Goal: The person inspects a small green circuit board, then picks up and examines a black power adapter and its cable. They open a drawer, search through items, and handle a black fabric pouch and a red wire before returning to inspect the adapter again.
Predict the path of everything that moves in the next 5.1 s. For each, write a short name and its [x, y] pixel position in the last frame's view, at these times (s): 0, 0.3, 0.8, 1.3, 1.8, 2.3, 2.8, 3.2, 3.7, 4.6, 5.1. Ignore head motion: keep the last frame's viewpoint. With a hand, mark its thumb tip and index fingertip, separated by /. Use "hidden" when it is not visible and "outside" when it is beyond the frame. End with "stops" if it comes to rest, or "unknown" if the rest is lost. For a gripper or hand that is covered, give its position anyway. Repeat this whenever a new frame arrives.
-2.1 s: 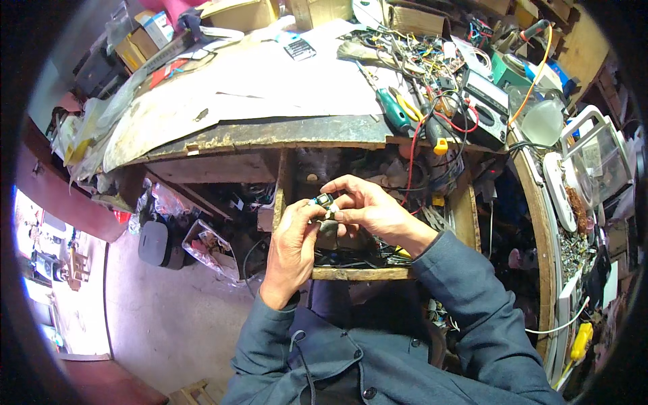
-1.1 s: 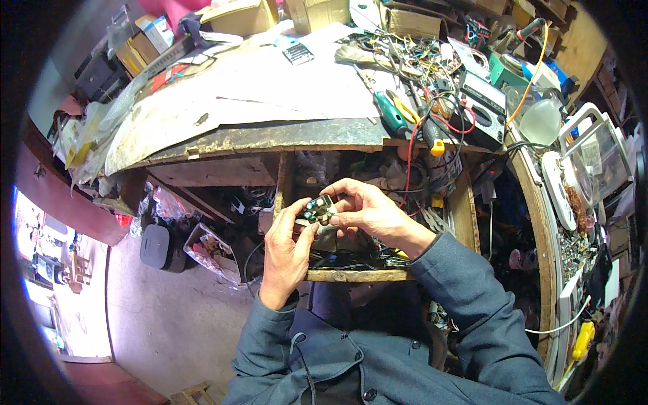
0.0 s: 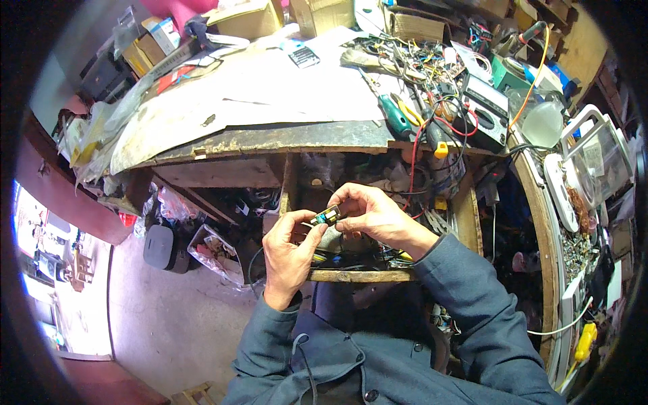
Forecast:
left hand: [322, 227]/[314, 216] [321, 229]/[314, 218] [324, 230]/[320, 216] [326, 231]/[319, 214] [321, 233]/[315, 219] [323, 234]/[303, 200] [322, 234]/[303, 197] [316, 230]/[304, 195] [313, 229]/[306, 196] [313, 228]/[304, 196] [309, 226]/[299, 195]
right hand: [336, 228]/[331, 209] [332, 222]/[328, 209] [334, 223]/[338, 212] [338, 225]/[345, 215] [336, 224]/[339, 207] [333, 228]/[330, 202] [332, 228]/[332, 202] [333, 229]/[335, 205] [330, 232]/[333, 205] [332, 233]/[333, 205] [334, 225]/[327, 201]

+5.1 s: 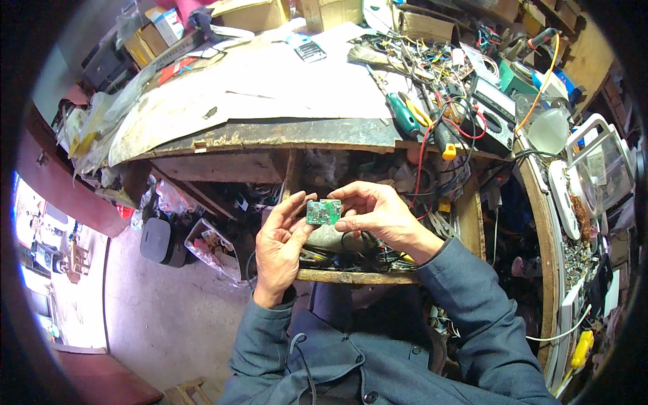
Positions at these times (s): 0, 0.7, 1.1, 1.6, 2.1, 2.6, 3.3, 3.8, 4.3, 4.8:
small green circuit board: [324, 212] [325, 213] [324, 213] [325, 215] [326, 213] [322, 217] [329, 228] stops
left hand: [311, 224]/[302, 192] [311, 224]/[302, 193] [311, 226]/[304, 195] [312, 227]/[305, 196] [315, 227]/[312, 202] [320, 230]/[314, 206] [328, 239]/[325, 215] [330, 240]/[328, 220] [326, 237]/[323, 217] [328, 241]/[327, 221]
right hand: [337, 224]/[330, 199] [336, 225]/[332, 205] [338, 226]/[332, 205] [338, 227]/[330, 206] [337, 228]/[332, 204] [336, 219]/[335, 210] [341, 222]/[345, 216] [341, 227]/[344, 222] stops

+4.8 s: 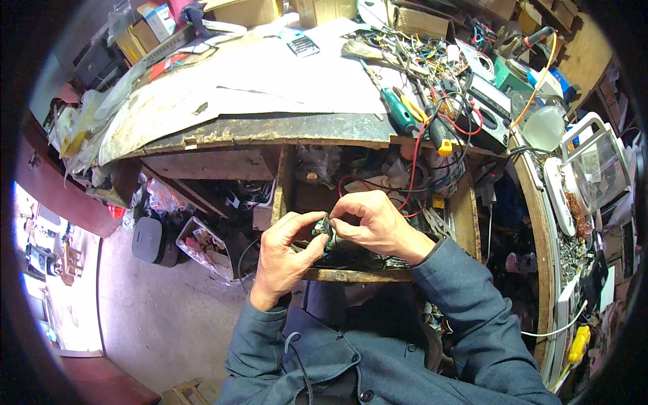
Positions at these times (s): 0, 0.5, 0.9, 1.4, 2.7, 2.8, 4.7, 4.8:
small green circuit board: [324, 230] [330, 231] [335, 217] [316, 212] [266, 225] [263, 216] [265, 108] [265, 108]
left hand: [324, 239]/[323, 218] [340, 236]/[335, 215] [333, 222]/[329, 204] [321, 208]/[317, 194] [259, 224]/[258, 203] [260, 214]/[258, 193] [289, 196]/[299, 193] [287, 193]/[296, 190]
right hand: [336, 224]/[337, 218] [345, 220]/[350, 216] [356, 200]/[359, 197] [412, 197]/[414, 195] [471, 176]/[471, 156] [493, 180]/[492, 160] [404, 205]/[386, 185] [398, 223]/[375, 201]

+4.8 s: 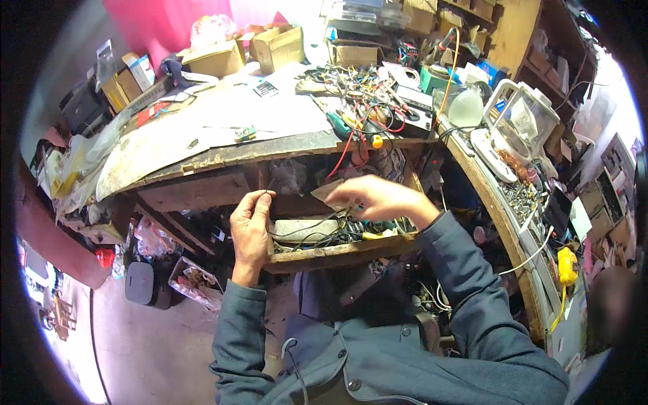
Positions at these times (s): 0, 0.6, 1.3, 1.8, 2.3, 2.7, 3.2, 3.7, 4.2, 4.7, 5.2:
thin black cable with plug: [307, 225] [344, 170] [338, 204] [316, 205] [296, 166] [377, 132] [324, 178] [283, 227] [290, 206] [265, 247] [271, 247]
left hand: [268, 194]/[274, 192] [264, 195]/[267, 188] [319, 213]/[319, 196] [325, 215]/[332, 209] [217, 182]/[232, 190] [248, 173]/[236, 158] [366, 226]/[368, 221] [255, 236]/[268, 239] [254, 216]/[276, 195] [242, 209]/[262, 192] [254, 210]/[272, 197]
right hand: [356, 207]/[335, 194] [371, 163]/[369, 172] [365, 184]/[361, 191] [346, 187]/[336, 182] [364, 184]/[364, 183] [412, 134]/[408, 144] [374, 134]/[359, 143] [356, 199]/[351, 167] [315, 223]/[312, 220] [323, 262]/[322, 252] [313, 276]/[315, 268]

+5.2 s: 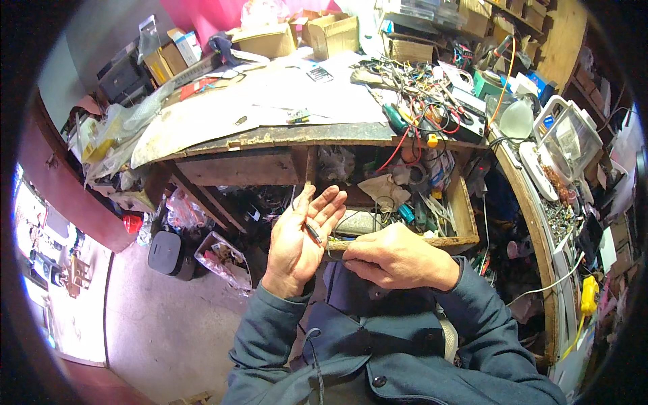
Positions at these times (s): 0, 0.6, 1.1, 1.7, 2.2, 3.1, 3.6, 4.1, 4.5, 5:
thin black cable with plug: [314, 235] [329, 238] [293, 220] [273, 211] [296, 209] [329, 229] [324, 223] [335, 234] [343, 247] [343, 235]
left hand: [300, 195]/[319, 184] [325, 216]/[344, 232] [283, 200]/[304, 180] [275, 196]/[292, 182] [260, 208]/[281, 213] [322, 225]/[329, 237] [327, 224]/[331, 227] [327, 230]/[335, 249] [339, 233]/[338, 257] [351, 237]/[358, 225]
right hand: [354, 269]/[357, 262] [344, 217]/[345, 214] [349, 244]/[349, 237] [340, 233]/[342, 226] [337, 238]/[340, 232] [338, 234]/[343, 225] [342, 244]/[345, 233] [345, 245]/[337, 228] [348, 256]/[349, 237] [357, 234]/[352, 222]

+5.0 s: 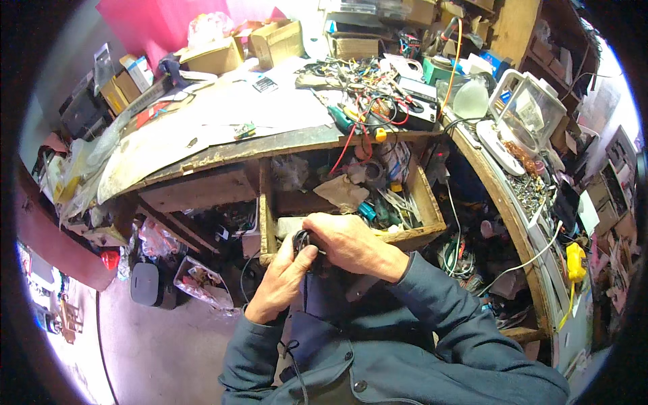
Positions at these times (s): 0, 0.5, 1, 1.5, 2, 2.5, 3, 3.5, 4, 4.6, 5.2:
thin black cable with plug: [303, 243] [289, 243] [299, 241] [305, 241] [311, 240] [318, 240] [311, 216] [314, 215] [314, 215] [311, 204] [320, 220]
thin wire tie: hidden hidden hidden hidden hidden hidden hidden [347, 60] [343, 33] [332, 89] [312, 206]
left hand: [310, 243]/[317, 230] [292, 237]/[301, 249] [300, 230]/[317, 231] [322, 254]/[333, 253] [314, 238]/[314, 230] [327, 248]/[331, 243] [310, 227]/[308, 219] [316, 229]/[309, 224] [317, 227]/[310, 223] [310, 213]/[310, 216] [320, 232]/[323, 233]
right hand: [317, 240]/[310, 229] [319, 228]/[320, 226] [312, 248]/[311, 244] [332, 254]/[319, 246] [324, 225]/[323, 223] [330, 236]/[330, 227] [321, 212]/[319, 198] [351, 59]/[351, 59] [354, 33]/[350, 27] [329, 131]/[323, 127] [306, 202]/[307, 200]

